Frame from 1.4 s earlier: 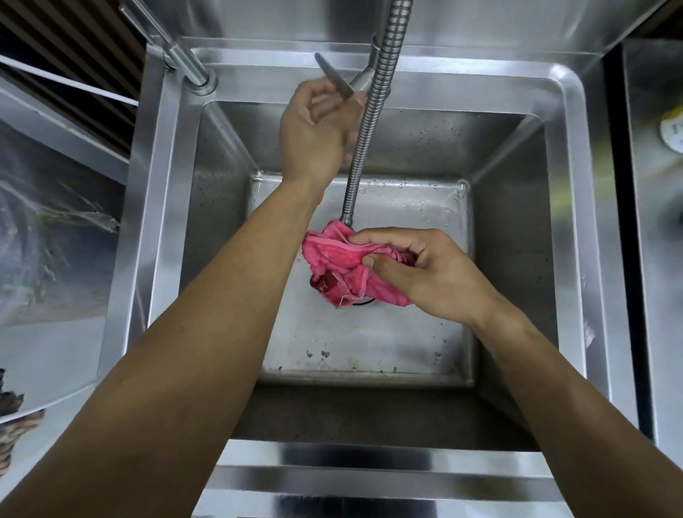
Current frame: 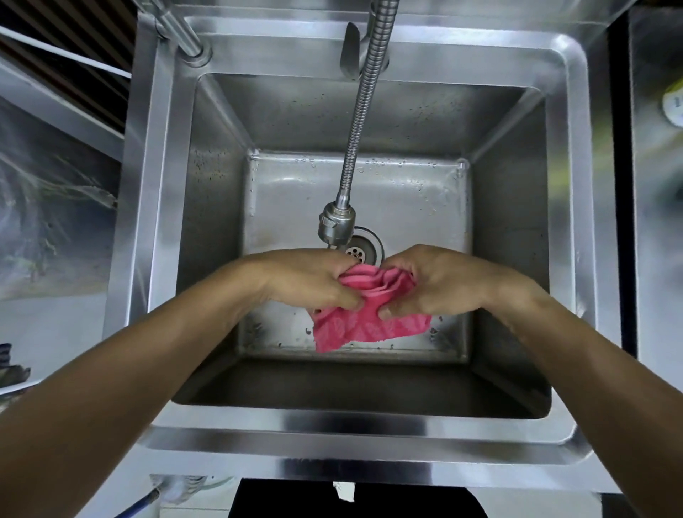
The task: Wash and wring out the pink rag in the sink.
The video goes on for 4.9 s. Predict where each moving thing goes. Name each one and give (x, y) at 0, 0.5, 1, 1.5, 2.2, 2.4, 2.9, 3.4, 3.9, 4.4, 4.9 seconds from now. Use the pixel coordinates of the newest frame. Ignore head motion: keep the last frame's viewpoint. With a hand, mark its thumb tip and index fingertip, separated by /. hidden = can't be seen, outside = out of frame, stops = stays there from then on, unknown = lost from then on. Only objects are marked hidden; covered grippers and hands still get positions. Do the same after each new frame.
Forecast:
pink rag: (368, 310) (347, 304) (384, 288) (364, 277) (375, 286) (386, 274) (363, 286) (362, 284) (377, 293) (382, 272) (367, 277)
left hand: (356, 305)/(358, 297) (361, 312)/(367, 326) (346, 260)/(370, 247) (332, 291)/(332, 287) (344, 303)/(347, 291) (348, 263)/(362, 246) (332, 280)/(341, 274) (347, 301)/(339, 298) (354, 301)/(354, 287) (339, 265)/(353, 246) (351, 290)/(349, 284)
right hand: (380, 317)/(371, 293) (393, 279)/(355, 260) (394, 290)/(333, 318) (386, 286)/(375, 276) (372, 267)/(367, 252) (386, 272)/(357, 299) (372, 309)/(380, 299) (375, 289)/(361, 275) (363, 313)/(365, 296) (372, 313)/(394, 299) (374, 289)/(377, 287)

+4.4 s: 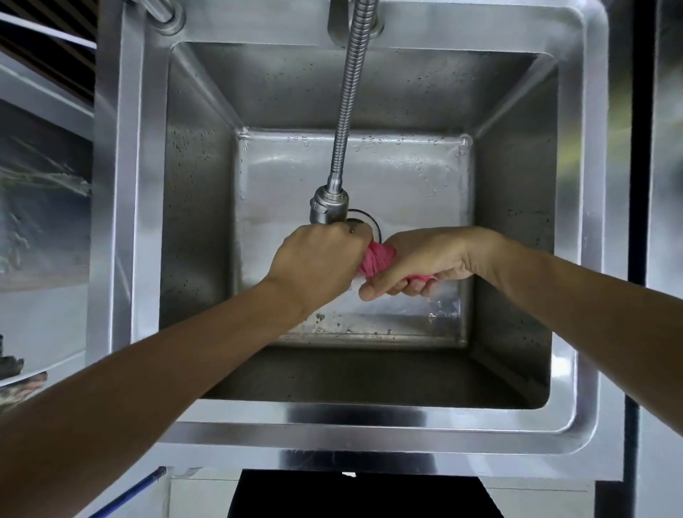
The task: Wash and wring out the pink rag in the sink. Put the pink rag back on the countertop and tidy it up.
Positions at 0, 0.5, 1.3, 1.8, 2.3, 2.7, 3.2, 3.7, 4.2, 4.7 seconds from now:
pink rag: (377, 260) (362, 263) (366, 265) (373, 249) (372, 258) (369, 256) (395, 238) (531, 278) outside outside
left hand: (332, 253)/(346, 232) (346, 277)/(344, 271) (362, 289)/(354, 283) (350, 269)/(350, 234) (349, 281)/(354, 239) (356, 274)/(354, 253) (361, 221)/(383, 194) (498, 233)/(560, 219) outside outside
right hand: (365, 304)/(389, 289) (369, 275)/(373, 274) (376, 290)/(370, 264) (397, 232)/(386, 250) (395, 246)/(380, 253) (399, 234)/(381, 231) (428, 228)/(436, 208) (616, 299)/(634, 256) unknown

